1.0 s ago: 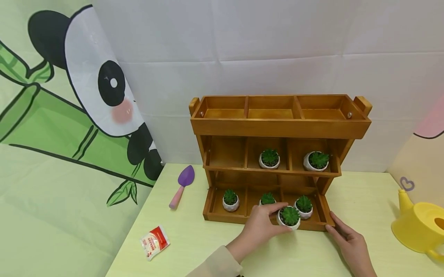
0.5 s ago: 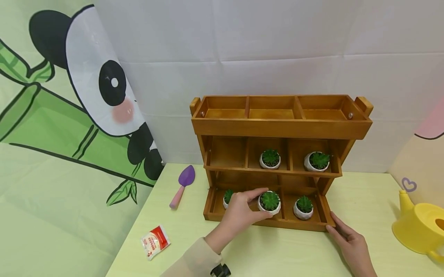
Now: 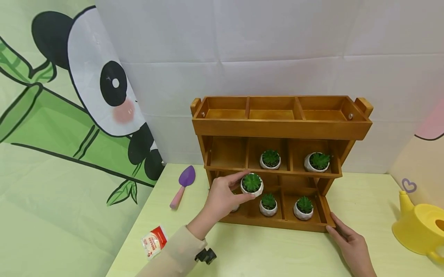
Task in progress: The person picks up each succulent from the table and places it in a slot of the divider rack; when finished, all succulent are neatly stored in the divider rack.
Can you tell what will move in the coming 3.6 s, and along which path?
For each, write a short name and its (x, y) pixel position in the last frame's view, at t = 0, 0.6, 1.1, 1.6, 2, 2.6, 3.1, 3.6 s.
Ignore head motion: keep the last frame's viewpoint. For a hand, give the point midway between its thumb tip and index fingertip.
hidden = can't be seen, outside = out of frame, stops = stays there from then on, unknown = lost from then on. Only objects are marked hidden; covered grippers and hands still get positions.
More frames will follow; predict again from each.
small green succulent in white pot: (252, 185) (233, 155) (230, 152) (229, 153) (227, 155) stops
left hand: (247, 183) (227, 155) (226, 152) (224, 153) (222, 154) stops

